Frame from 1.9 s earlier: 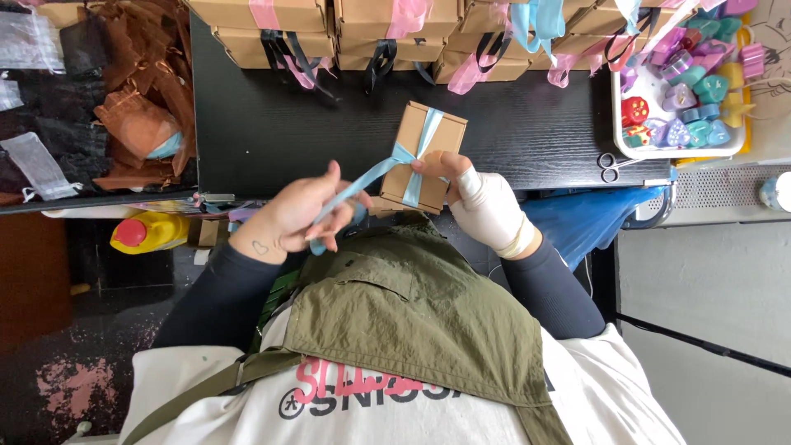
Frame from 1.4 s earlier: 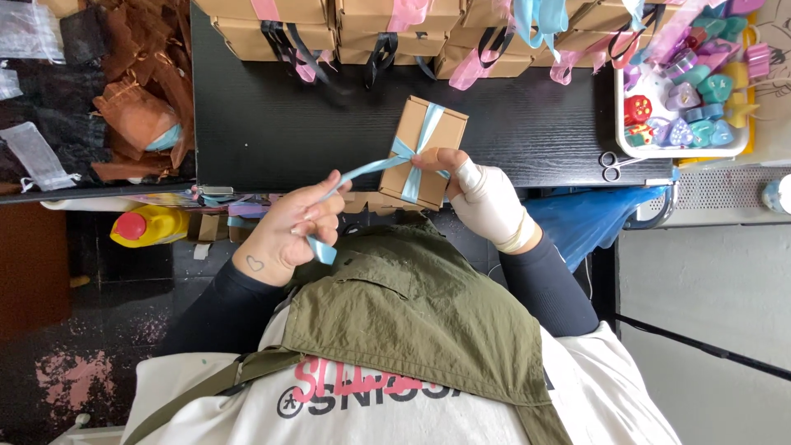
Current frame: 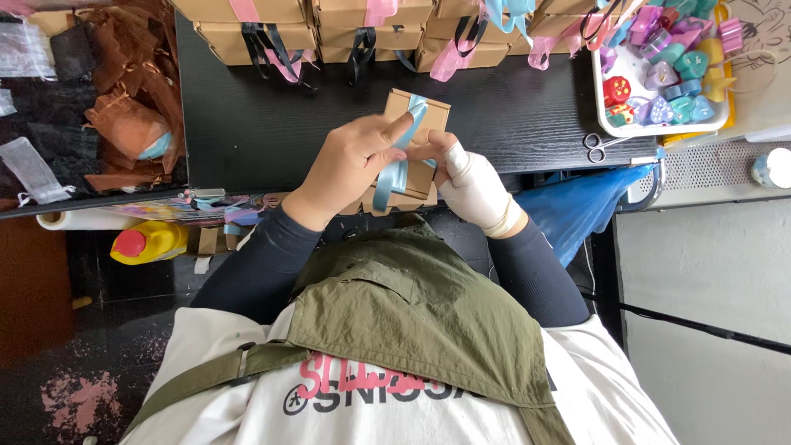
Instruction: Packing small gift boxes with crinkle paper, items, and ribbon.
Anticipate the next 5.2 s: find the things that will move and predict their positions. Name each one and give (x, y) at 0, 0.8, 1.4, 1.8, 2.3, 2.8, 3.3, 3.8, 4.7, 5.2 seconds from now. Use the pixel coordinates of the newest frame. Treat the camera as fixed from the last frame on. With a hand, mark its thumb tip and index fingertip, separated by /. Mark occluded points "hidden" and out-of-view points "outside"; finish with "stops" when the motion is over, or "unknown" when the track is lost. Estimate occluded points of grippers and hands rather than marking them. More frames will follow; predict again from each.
closed small cardboard gift box: (409, 148) (409, 155) (409, 153) (402, 143) (405, 154) (416, 166) (416, 165) (413, 152) stops
light blue satin ribbon: (402, 148) (403, 163) (410, 166) (408, 161) (402, 163) (414, 167) (416, 170) (414, 167) (408, 157) (425, 166)
left hand: (400, 150)/(417, 116) (400, 159)/(375, 143) (404, 163)/(406, 142) (406, 166)/(393, 126) (392, 160)/(404, 150) (417, 173)/(423, 163) (415, 178)/(404, 126) (366, 163)/(340, 122) (371, 164)/(357, 142) (386, 207)/(390, 185)
right hand: (442, 171)/(433, 127) (451, 171)/(435, 140) (472, 144)/(465, 108) (409, 158)/(442, 108) (434, 179)/(475, 139) (418, 167)/(470, 117) (420, 159)/(450, 117) (458, 162)/(490, 132) (496, 141)/(527, 102) (419, 214)/(444, 133)

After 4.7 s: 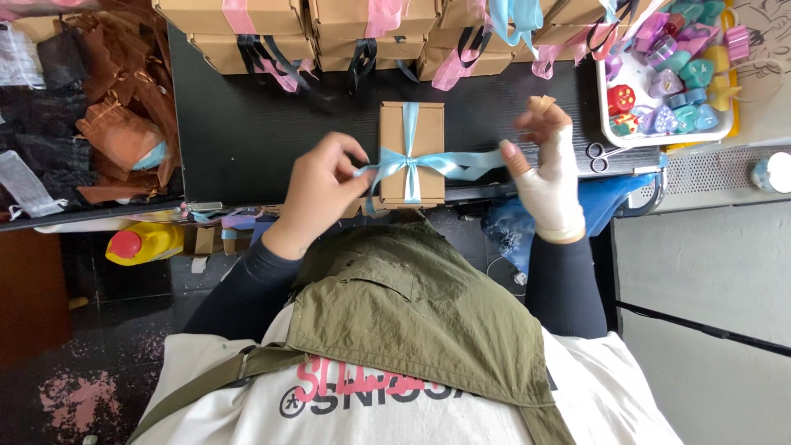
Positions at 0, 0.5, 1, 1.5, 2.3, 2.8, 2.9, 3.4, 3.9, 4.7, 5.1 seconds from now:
closed small cardboard gift box: (412, 155) (417, 162) (406, 158) outside outside outside stops
light blue satin ribbon: (410, 162) (428, 172) (418, 158) outside outside outside outside (406, 40) stops
left hand: (373, 169)/(359, 147) (388, 214)/(392, 191) (385, 204)/(367, 121) (369, 5)/outside (369, 14)/outside outside outside outside outside (371, 9)/outside (372, 6)/outside
right hand: (500, 146)/(531, 107) (421, 220)/(447, 139) (444, 215)/(478, 118) (477, 170)/(514, 112) (483, 154)/(504, 108) (455, 140)/(464, 112) (429, 128)/(433, 101) (377, 96)/(381, 53) (374, 87)/(379, 51) (364, 68)/(379, 48) (361, 59)/(375, 46)

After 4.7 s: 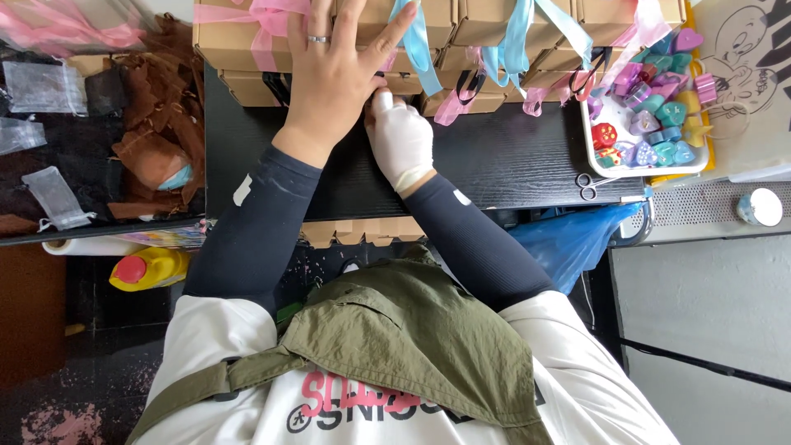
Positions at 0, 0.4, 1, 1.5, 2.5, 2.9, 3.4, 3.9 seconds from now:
left hand: (379, 72)/(402, 19) (379, 70)/(401, 20) (380, 75)/(400, 14) (387, 80)/(405, 19) (318, 161)/(294, 122) (289, 185)/(286, 178) (288, 185)/(283, 171) (296, 187)/(293, 177)
right hand: (369, 119)/(383, 102) (367, 111)/(380, 100) (371, 135)/(383, 120) (375, 128)/(390, 118) (451, 251)/(456, 257) (392, 245)/(389, 239) (363, 201)/(368, 186) (417, 218)/(404, 216)

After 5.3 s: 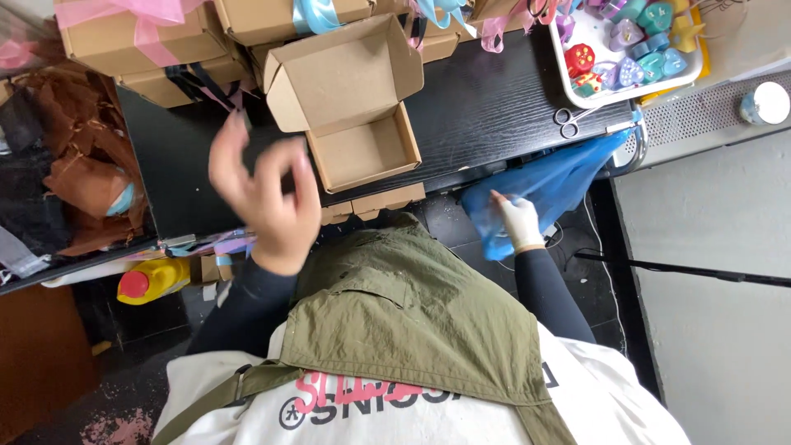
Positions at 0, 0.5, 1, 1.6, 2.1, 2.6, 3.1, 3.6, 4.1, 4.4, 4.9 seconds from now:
blue plastic bag: (544, 192) (529, 196) (530, 200) (536, 196) (531, 193) (518, 201) (535, 187) (515, 200) (520, 198) (550, 182) (512, 200)
handful of blue, black and white crinkle paper: hidden hidden hidden (474, 201) (481, 202) (563, 186) (494, 198) (559, 194) (570, 187) (515, 204) (422, 217)
left hand: (313, 159)/(314, 155) (457, 239)/(457, 227) (453, 227)/(448, 204) (459, 223)/(451, 200) (454, 223)/(438, 219) (454, 226)/(440, 230) (468, 234)/(460, 208) (460, 223)/(445, 227) (455, 229)/(451, 211) (457, 231)/(468, 223) (419, 162)/(467, 158)
right hand: (498, 192)/(496, 194) (478, 179)/(462, 182) (490, 239)/(502, 233) (463, 211)/(479, 201) (467, 207)/(468, 193) (555, 185)/(544, 187) (527, 183)/(493, 185) (585, 174)/(569, 188) (588, 174)/(589, 158) (524, 186)/(524, 176) (412, 225)/(408, 201)

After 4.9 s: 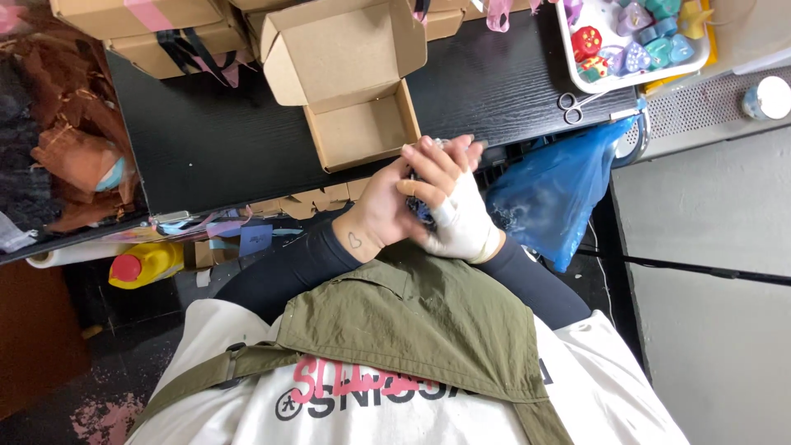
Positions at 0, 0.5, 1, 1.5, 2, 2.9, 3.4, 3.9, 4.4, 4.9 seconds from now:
handful of blue, black and white crinkle paper: (421, 200) (412, 185) (384, 159) (351, 127) (347, 128) (364, 129) (357, 129) (358, 127) (366, 134) (365, 136)
left hand: (421, 142)/(471, 140) (402, 153)/(431, 132) (406, 165)/(425, 136) (383, 158)/(365, 74) (350, 190)/(331, 146) (369, 194)/(337, 164) (357, 196)/(339, 153) (357, 200)/(342, 156) (359, 180)/(344, 167) (350, 174)/(342, 168)
right hand: (410, 208)/(407, 183) (413, 151)/(403, 137) (386, 191)/(383, 139) (415, 169)/(430, 111) (372, 205)/(349, 116) (394, 212)/(347, 117) (397, 216)/(347, 118) (395, 223)/(348, 130) (427, 208)/(401, 127) (373, 205)/(368, 130)

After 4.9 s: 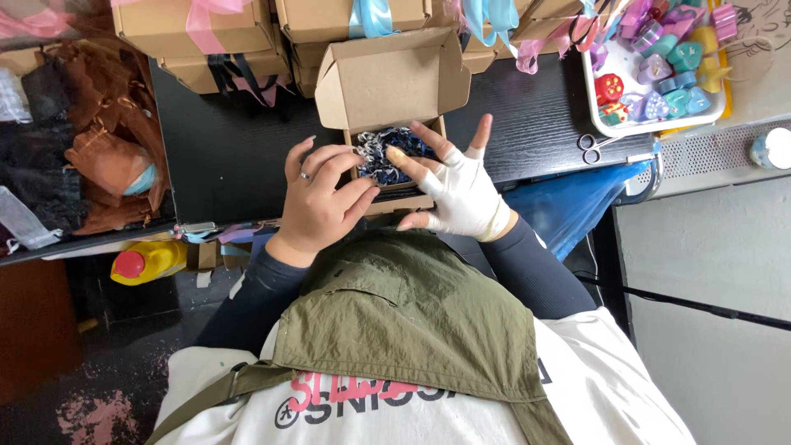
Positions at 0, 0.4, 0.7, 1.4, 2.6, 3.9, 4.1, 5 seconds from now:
lilac heart-shaped stamp: hidden hidden hidden hidden (522, 128) (488, 134) stops
teal stamp: hidden hidden hidden hidden hidden (644, 84) (520, 160) (496, 153)
left hand: (375, 190)/(369, 184) (363, 183)/(366, 169) (370, 189)/(371, 174) (372, 189)/(371, 172) (372, 194)/(371, 177) (373, 199)/(373, 182) (373, 198)/(374, 181) (143, 149)/(134, 136)
right hand: (398, 222)/(399, 151) (650, 84)/(695, 54) (655, 78)/(709, 46) (627, 82)/(683, 56) (532, 120)/(563, 76) (626, 103)/(679, 52) (523, 180)/(559, 101) (465, 152)/(488, 102)

